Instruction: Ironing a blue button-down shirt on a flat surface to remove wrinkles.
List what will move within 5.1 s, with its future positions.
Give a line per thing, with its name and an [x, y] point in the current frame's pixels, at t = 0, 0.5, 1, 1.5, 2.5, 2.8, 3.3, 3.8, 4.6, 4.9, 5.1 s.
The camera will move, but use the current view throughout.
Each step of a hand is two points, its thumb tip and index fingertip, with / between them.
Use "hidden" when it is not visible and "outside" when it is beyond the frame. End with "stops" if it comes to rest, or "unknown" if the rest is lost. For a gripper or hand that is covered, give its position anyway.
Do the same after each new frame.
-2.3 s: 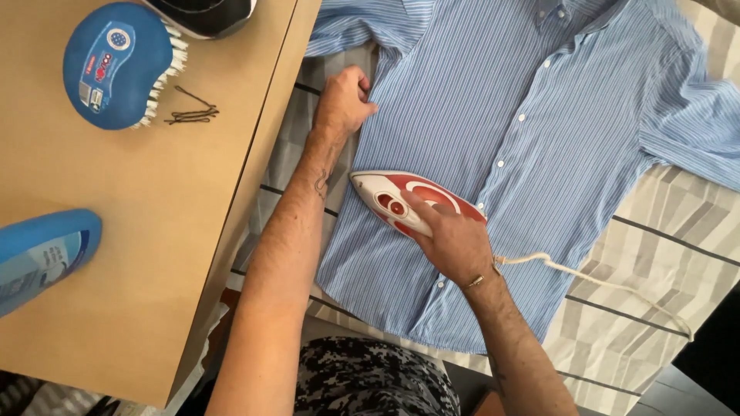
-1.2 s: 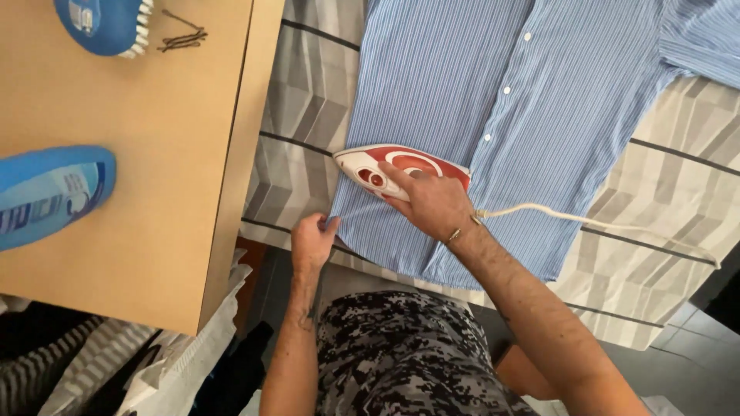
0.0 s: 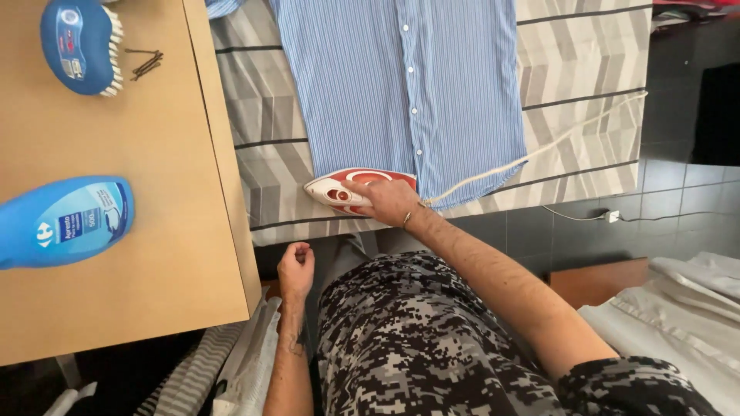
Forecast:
red and white steam iron: [363, 191] [380, 211] [361, 165] [385, 156] [387, 158] [362, 176] [381, 164] [365, 227] [385, 222] [387, 221] [387, 215]
left hand: [310, 251]/[307, 247] [307, 248]/[306, 242] [330, 230]/[333, 204] [330, 237]/[328, 204] [332, 236]/[329, 204] [333, 237]/[328, 205] [337, 232]/[329, 206] [300, 189]/[333, 175] [326, 193]/[357, 184] [328, 194]/[365, 185] [325, 198]/[368, 186]
right hand: [354, 210]/[341, 181] [373, 211]/[372, 178] [349, 162]/[364, 136] [375, 150]/[397, 130] [376, 156]/[397, 135] [346, 179]/[359, 146] [372, 163]/[383, 137] [363, 225]/[361, 190] [390, 222]/[387, 185] [390, 221]/[388, 185] [391, 214]/[392, 179]

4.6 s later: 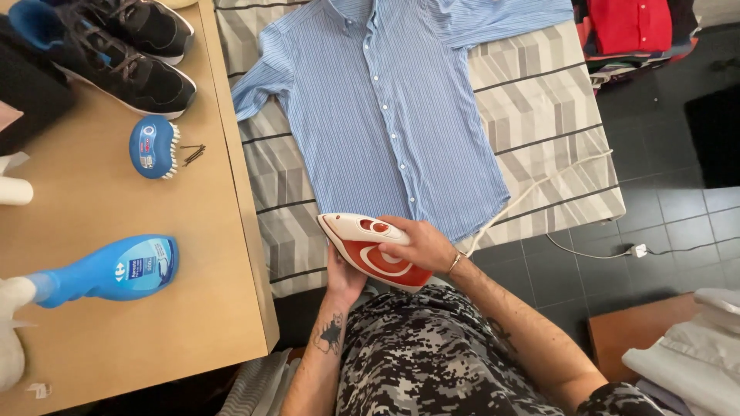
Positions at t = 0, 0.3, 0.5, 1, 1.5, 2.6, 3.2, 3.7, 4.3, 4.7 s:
red and white steam iron: [377, 250] [378, 248] [377, 243] [385, 234] [383, 231] [381, 233] [388, 219] [365, 201] [357, 215] [361, 229]
left hand: [331, 237]/[357, 228] [332, 236]/[364, 227] [329, 240]/[366, 228] [314, 239]/[331, 223] [408, 251]/[393, 235] [394, 249]/[397, 247] [330, 246]/[325, 248] [334, 251]/[330, 257] [337, 251]/[328, 251] [320, 268]/[304, 257]
right hand: [379, 248]/[376, 220] [379, 247]/[377, 219] [379, 240]/[379, 214] [400, 217]/[385, 210] [426, 207]/[402, 201] [416, 207]/[396, 205] [379, 224]/[392, 199] [352, 203]/[364, 183] [350, 220]/[350, 195] [351, 237]/[349, 212]

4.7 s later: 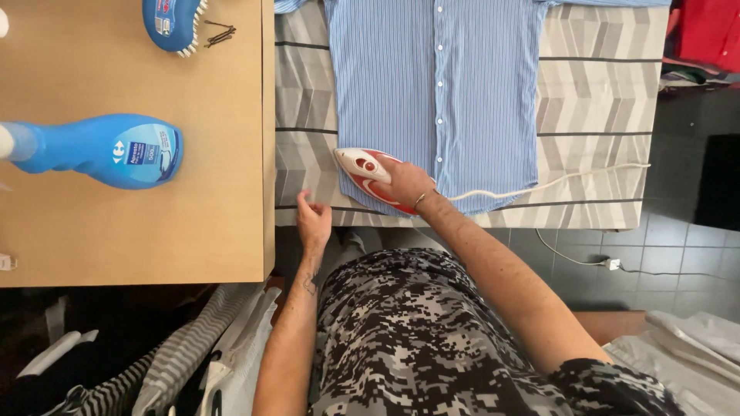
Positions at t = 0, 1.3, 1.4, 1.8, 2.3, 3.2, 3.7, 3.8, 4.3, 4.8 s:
red and white steam iron: [382, 179] [585, 167] [593, 144] [537, 100] [506, 116] [506, 134] [504, 140] [507, 147] [514, 141] [518, 79]
left hand: [323, 208]/[309, 192] [473, 226]/[473, 226] [485, 215]/[485, 215] [517, 194]/[520, 172] [524, 212]/[524, 183] [443, 165]/[434, 170] [443, 191]/[431, 197] [443, 193]/[430, 198] [437, 205]/[425, 202] [436, 210]/[423, 204]
right hand: [370, 185]/[373, 157] [587, 176]/[582, 146] [599, 156]/[588, 126] [540, 108]/[530, 85] [511, 125]/[499, 103] [507, 150]/[492, 129] [504, 154]/[492, 132] [506, 163]/[493, 142] [508, 149]/[506, 126] [513, 66]/[532, 62]

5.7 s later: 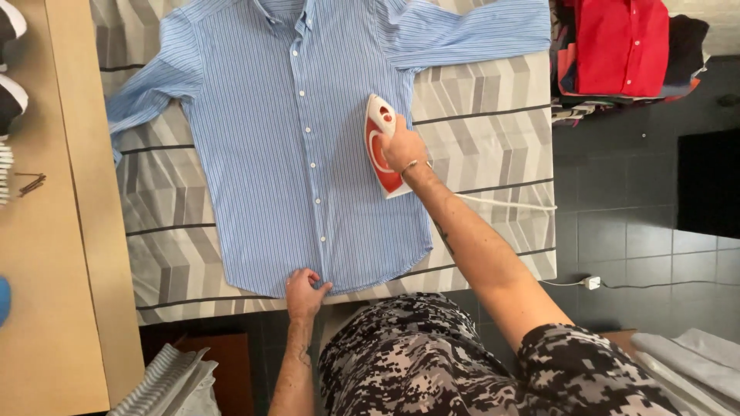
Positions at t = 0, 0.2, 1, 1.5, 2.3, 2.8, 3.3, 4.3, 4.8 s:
red and white steam iron: [388, 148] [390, 126] [378, 224] [375, 209] [364, 190] [412, 209] [651, 179] [363, 93] [353, 39]
left hand: [333, 287]/[319, 282] [333, 286]/[319, 282] [335, 285]/[320, 282] [334, 286]/[322, 282] [333, 276]/[328, 280] [331, 278]/[327, 281] [325, 285]/[322, 292] [283, 168]/[265, 145] [282, 169]/[264, 145]
right hand: [379, 136]/[394, 123] [380, 112]/[397, 107] [366, 228]/[373, 198] [377, 218]/[379, 190] [373, 196]/[357, 171] [419, 214]/[422, 191] [628, 185]/[649, 153] [358, 83]/[373, 71] [349, 19]/[362, 16]

